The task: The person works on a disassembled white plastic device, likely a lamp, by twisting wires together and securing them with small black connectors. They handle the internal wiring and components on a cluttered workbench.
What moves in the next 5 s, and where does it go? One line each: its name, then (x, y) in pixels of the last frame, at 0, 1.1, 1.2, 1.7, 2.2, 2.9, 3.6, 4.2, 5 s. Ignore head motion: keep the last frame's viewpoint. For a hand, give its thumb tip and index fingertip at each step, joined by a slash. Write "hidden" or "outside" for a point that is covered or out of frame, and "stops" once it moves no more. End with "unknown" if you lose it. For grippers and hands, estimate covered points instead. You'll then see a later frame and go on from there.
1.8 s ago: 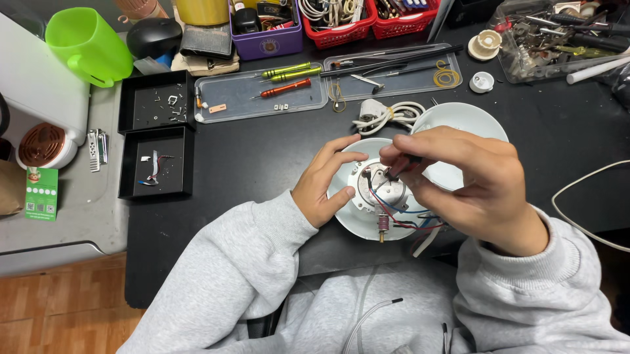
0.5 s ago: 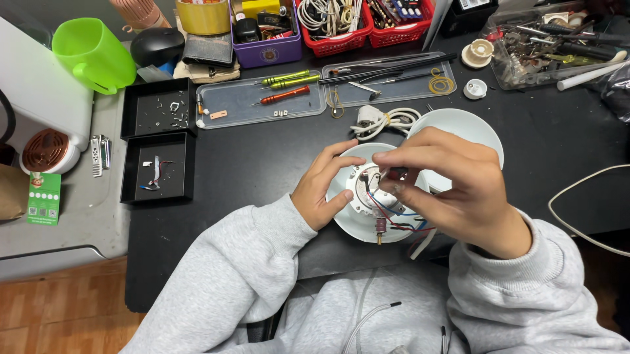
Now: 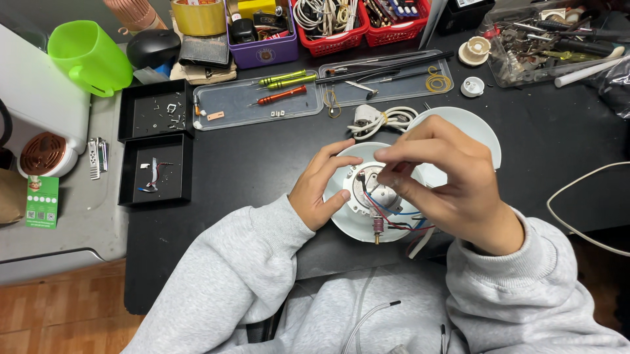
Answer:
red-handled screwdriver: (392, 173) (390, 166) (390, 166) (397, 171) (390, 182) hidden hidden hidden (401, 241)
left hand: (348, 191)/(360, 162) (349, 191)/(361, 161) (348, 191)/(361, 161) (350, 193)/(361, 161) (360, 211)/(364, 163) (361, 211)/(366, 168) (362, 211)/(366, 169) (363, 211)/(365, 169) (337, 185)/(366, 169)
right hand: (376, 175)/(384, 153) (380, 175)/(378, 152) (380, 174)/(380, 150) (378, 184)/(395, 154) (379, 196)/(379, 169) (380, 199)/(382, 189) (385, 181)/(385, 189) (397, 179)/(395, 186) (410, 297)/(399, 287)

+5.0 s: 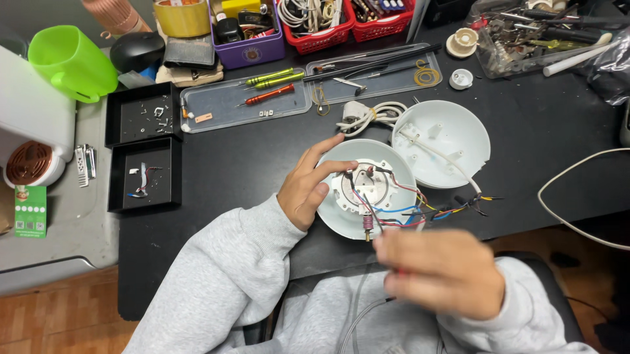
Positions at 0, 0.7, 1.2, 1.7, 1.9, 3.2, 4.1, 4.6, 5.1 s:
red-handled screwdriver: (386, 239) (502, 156) stops
white round housing with metal plate: (364, 189) (365, 192) (363, 192) (357, 181) (356, 182) (331, 164) stops
white bowl-shaped cover: (441, 144) (441, 144) (442, 144) (439, 144) (441, 145) (481, 156) stops
bundle of colored wires: (425, 208) (425, 208) (425, 208) (425, 208) (425, 208) (399, 199) (395, 200) (395, 199) (402, 199)
left hand: (324, 183)/(353, 166) (333, 208)/(347, 173) (326, 208)/(343, 173) (317, 193)/(340, 160) (313, 189)/(339, 160) (436, 213)/(426, 212) (427, 220)/(423, 214) (428, 220)/(422, 214) (422, 211)/(430, 216)
right hand: (399, 294)/(387, 284) (503, 171)/(516, 150) (474, 157)/(470, 145) (462, 166)/(460, 144) (461, 167)/(459, 146) (476, 167)/(472, 158) (446, 206)/(443, 204) (447, 198)/(450, 200) (478, 208)/(465, 210)

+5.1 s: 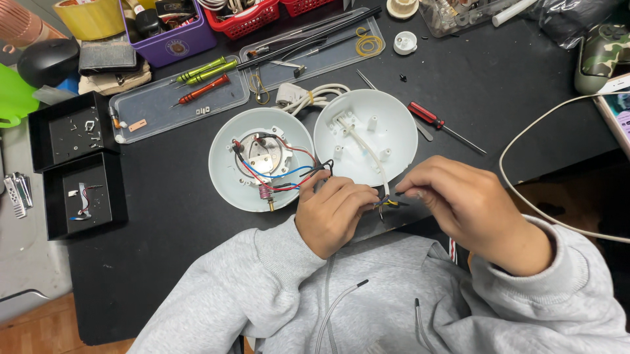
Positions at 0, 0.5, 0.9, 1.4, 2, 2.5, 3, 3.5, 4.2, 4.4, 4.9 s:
small black wire connector: (399, 193) (401, 203) (397, 202) (390, 200) (386, 205) (384, 207) (382, 206) hidden hidden hidden hidden
left hand: (365, 195)/(375, 198) (374, 204)/(383, 201) (377, 204)/(386, 203) (377, 201)/(380, 202) (378, 204)/(378, 207) (379, 205)/(376, 207) (379, 205)/(376, 207) (377, 206)/(379, 208) (378, 204)/(383, 205) (381, 205)/(385, 205) (381, 209)/(377, 197)
right hand: (414, 186)/(403, 189) (410, 196)/(405, 198) (412, 194)/(404, 203) (410, 188)/(399, 199) (396, 197)/(396, 201) (390, 200)/(392, 200) (390, 201)/(390, 200) (390, 209)/(381, 209) (393, 199)/(388, 202) (396, 196)/(392, 202) (397, 194)/(393, 202)

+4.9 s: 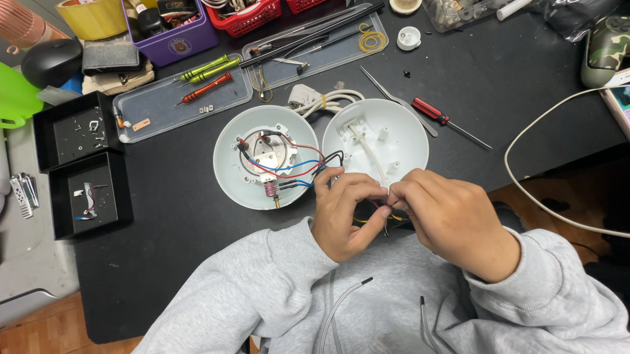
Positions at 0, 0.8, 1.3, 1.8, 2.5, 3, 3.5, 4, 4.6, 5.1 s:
small black wire connector: hidden hidden hidden (390, 205) (395, 203) (452, 85) (438, 77) (420, 67) stops
small black wire connector: (407, 74) (407, 74) (407, 74) (407, 74) (407, 74) (407, 74) (406, 73) (397, 106) (388, 204) (370, 208)
left hand: (387, 206)/(383, 194) (396, 209)/(388, 203) (388, 206)/(391, 205) (389, 206)/(390, 205) (387, 203)/(389, 204) (387, 204)/(389, 207) (387, 205)/(389, 207) (389, 209)/(391, 207) (393, 213)/(391, 198) (383, 212)/(380, 209)
right hand: (403, 191)/(399, 198) (396, 192)/(394, 206) (395, 196)/(393, 205) (398, 197)/(399, 202) (405, 202)/(406, 205) (465, 86)/(471, 90) (413, 80)/(413, 72) (405, 109)/(405, 105) (400, 197)/(400, 201) (382, 199)/(382, 205)

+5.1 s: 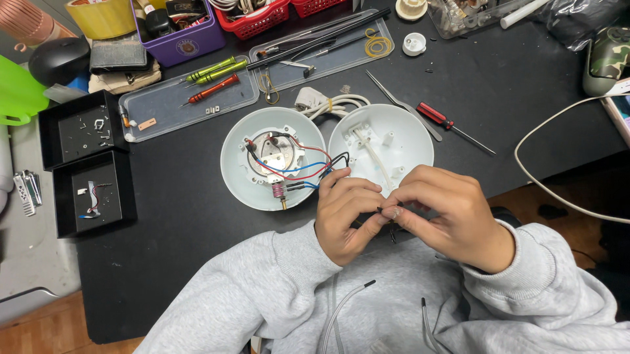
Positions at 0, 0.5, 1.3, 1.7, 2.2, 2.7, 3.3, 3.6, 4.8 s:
small black wire connector: (381, 209) (384, 209) (378, 212) (375, 211) (375, 213) (376, 209) (376, 223) stops
left hand: (390, 215)/(386, 212) (389, 215)/(385, 218) (383, 216)/(375, 217) (380, 217)/(371, 218) (375, 218)/(370, 221) (383, 224)/(369, 211) (378, 223)/(374, 216) stops
right hand: (389, 201)/(389, 207) (393, 203)/(393, 206) (389, 209)/(388, 215) (387, 208)/(387, 216) (388, 205)/(385, 215) (388, 204)/(382, 214) (384, 217)/(379, 223) (382, 218)/(379, 221) (385, 213)/(381, 214)

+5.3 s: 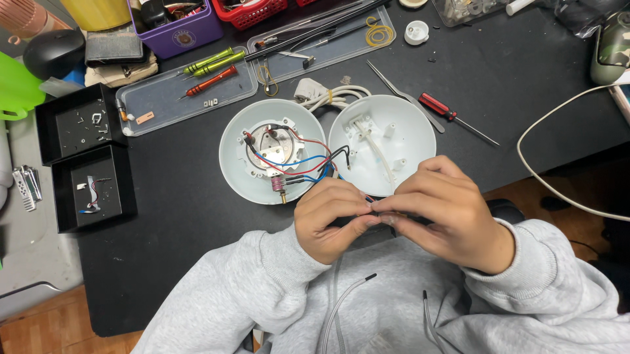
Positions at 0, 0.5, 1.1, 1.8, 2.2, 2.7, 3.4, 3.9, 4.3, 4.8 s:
small black wire connector: hidden hidden hidden hidden hidden (436, 142) (425, 192) (414, 194) (395, 205) (389, 213)
left hand: (376, 217)/(369, 209) (371, 220)/(376, 209) (386, 207)/(389, 197) (382, 205)/(385, 188) (378, 205)/(374, 193) (373, 197)/(375, 194) (376, 204)/(378, 202) (374, 205)/(376, 204) (378, 208)/(374, 209) (382, 209)/(379, 209)
right hand: (382, 213)/(375, 206) (385, 212)/(382, 208) (457, 71)/(455, 58) (461, 23)/(473, 26) (471, 19)/(468, 21) (446, 135)/(433, 137) (432, 186)/(424, 188) (421, 190)/(427, 186) (411, 204)/(402, 203) (411, 227)/(396, 225)

